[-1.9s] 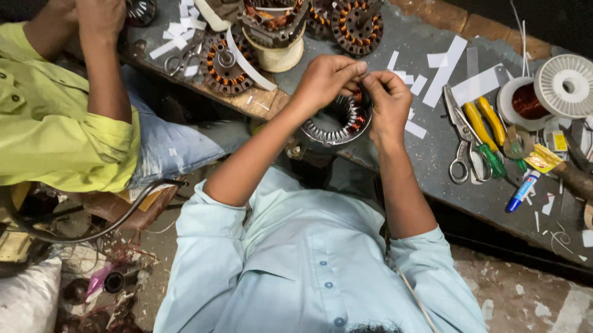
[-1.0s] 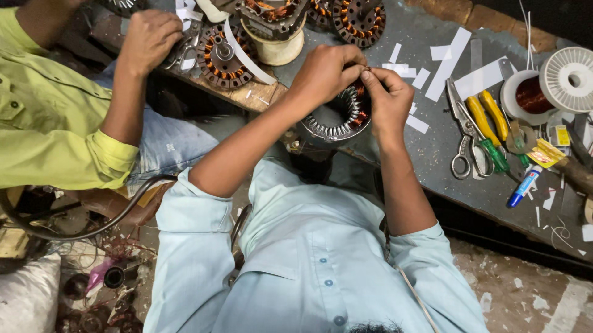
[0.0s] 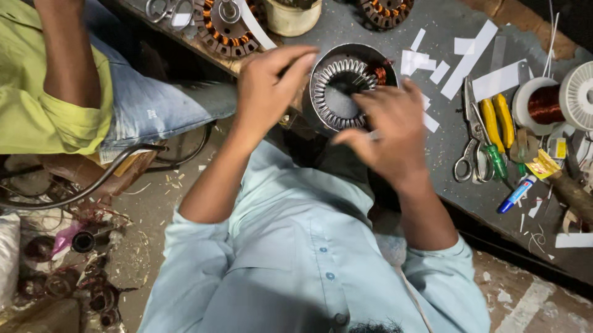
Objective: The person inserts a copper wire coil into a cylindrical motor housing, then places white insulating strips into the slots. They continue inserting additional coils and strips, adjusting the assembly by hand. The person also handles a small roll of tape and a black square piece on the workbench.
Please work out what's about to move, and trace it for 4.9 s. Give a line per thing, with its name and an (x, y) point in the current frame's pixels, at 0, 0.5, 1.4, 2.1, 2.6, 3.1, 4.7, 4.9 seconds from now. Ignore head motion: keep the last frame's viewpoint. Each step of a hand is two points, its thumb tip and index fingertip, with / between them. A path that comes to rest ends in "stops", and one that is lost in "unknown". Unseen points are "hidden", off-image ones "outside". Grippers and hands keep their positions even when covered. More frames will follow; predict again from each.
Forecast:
black cylindrical motor housing: (350, 90) (386, 94) (389, 115) (421, 132) (404, 136) (392, 103) (351, 116) (336, 115)
left hand: (309, 60)/(310, 50) (288, 109)/(290, 102) (305, 123)/(306, 114) (346, 165)/(361, 153) (327, 165)/(336, 153) (297, 127)/(297, 116) unknown
right hand: (337, 140)/(363, 101) (410, 97)/(419, 85) (432, 124)/(427, 98) (459, 145)/(440, 146) (479, 146)/(429, 134) (428, 111)/(419, 91) (338, 151)/(350, 134) (340, 148)/(353, 132)

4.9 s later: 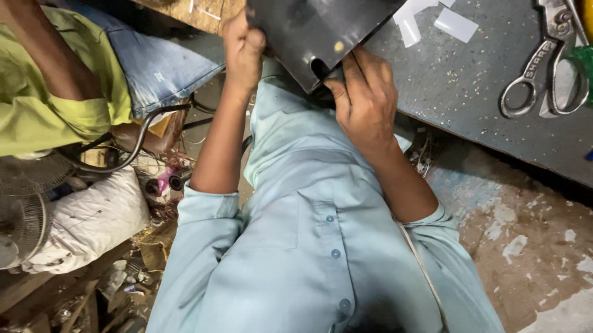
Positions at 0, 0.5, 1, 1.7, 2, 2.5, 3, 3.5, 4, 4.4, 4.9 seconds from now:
black cylindrical motor housing: (320, 32) (332, 29) (405, 14) outside outside outside (390, 10) (365, 35) (360, 22) (350, 11) (334, 9)
left hand: (256, 36)/(269, 20) (301, 77)/(287, 43) (332, 111)/(322, 83) (332, 84)/(331, 69) (345, 66)/(346, 46) (359, 58)/(363, 38) (349, 69)/(344, 62) (340, 72)/(277, 39) (342, 77)/(298, 23) (333, 65)/(274, 20) (294, 21)/outside
right hand: (328, 80)/(343, 54) (381, 57)/(375, 35) (461, 53)/(445, 46) outside outside outside outside outside/(451, 43) outside/(418, 21) outside (359, 56)/(356, 44)

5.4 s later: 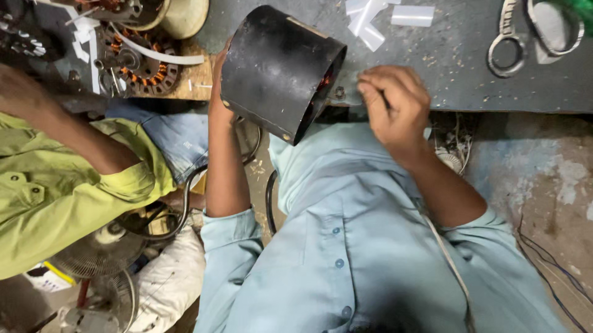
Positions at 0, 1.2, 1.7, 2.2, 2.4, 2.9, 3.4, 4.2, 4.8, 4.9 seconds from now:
black cylindrical motor housing: (281, 74) (295, 63) (282, 48) outside outside outside hidden hidden hidden hidden
left hand: (248, 59)/(251, 47) (261, 31)/(269, 21) (256, 157)/(248, 148) (291, 203)/(286, 193) (295, 206)/(290, 195) (273, 231)/(282, 228) (249, 269)/(255, 268) outside outside outside
right hand: (361, 86)/(361, 84) (347, 62)/(359, 50) (271, 95)/(280, 63) (289, 46)/outside (325, 31)/outside (295, 39)/outside (178, 138)/(178, 134) (162, 312)/(162, 307) outside outside

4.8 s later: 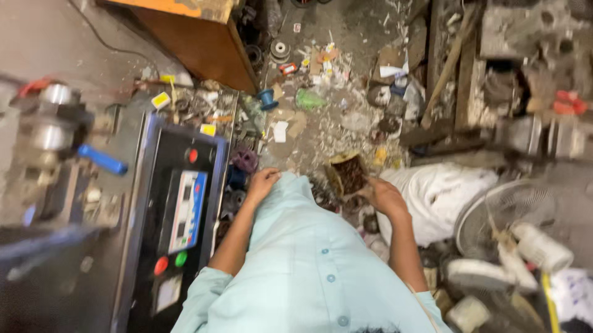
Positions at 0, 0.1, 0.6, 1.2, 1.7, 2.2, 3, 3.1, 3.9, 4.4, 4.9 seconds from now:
smaller copper wire coil: hidden hidden hidden outside outside outside outside outside (241, 1) (216, 3) outside
left hand: (286, 173)/(282, 168) (285, 150)/(282, 147) (287, 28)/(285, 27) (274, 28)/(270, 35) outside outside outside outside outside outside outside
right hand: (357, 193)/(363, 176) (347, 170)/(351, 152) (383, 80)/(386, 70) outside outside outside outside outside outside outside outside

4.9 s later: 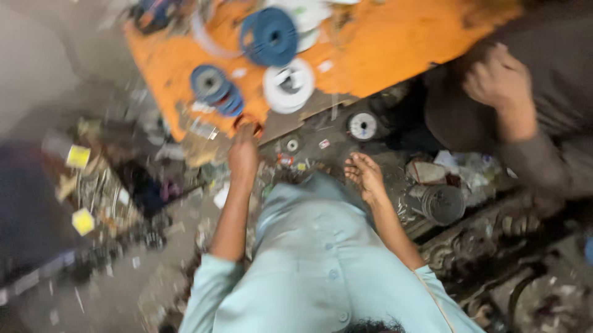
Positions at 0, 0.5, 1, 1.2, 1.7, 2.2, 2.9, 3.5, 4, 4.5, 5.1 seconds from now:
left hand: (253, 137)/(250, 123) (280, 195)/(277, 191) (276, 206)/(273, 202) (287, 194)/(285, 190) (283, 211)/(277, 207) (280, 218)/(275, 214) (276, 219)/(273, 219) (271, 192)/(270, 188) (278, 203)/(277, 203) (282, 201)/(281, 201) (286, 197)/(285, 198)
right hand: (354, 155)/(350, 152) (471, 85)/(460, 55) (420, 89)/(410, 92) (368, 119)/(361, 121) (396, 114)/(402, 98) (474, 228)/(481, 229) (332, 159)/(324, 148) (366, 141)/(363, 127) (373, 138)/(373, 122) (370, 135)/(370, 116) (375, 134)/(375, 114)

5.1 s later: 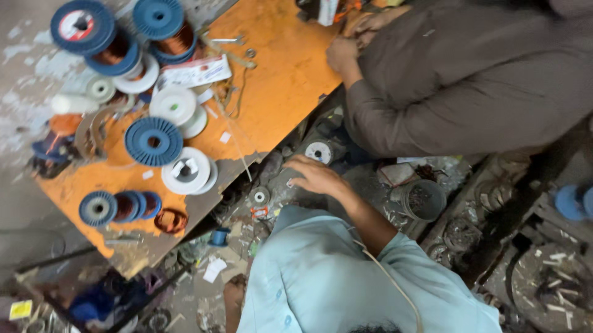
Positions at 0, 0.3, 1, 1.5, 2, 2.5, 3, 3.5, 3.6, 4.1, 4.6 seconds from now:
left hand: (245, 266)/(247, 266) (246, 267)/(249, 268) (246, 265)/(249, 268) (248, 262)/(250, 266) (247, 254)/(249, 257) (252, 253)/(253, 256) (252, 258)/(253, 260) stops
right hand: (292, 183)/(285, 166) (291, 188)/(285, 171) (287, 182)/(290, 143) (364, 138)/(404, 98) (295, 174)/(292, 165) (294, 187)/(289, 175) (319, 149)/(325, 114) (297, 160)/(290, 157) (295, 162)/(288, 159) (292, 164)/(285, 161) (289, 165)/(283, 165)

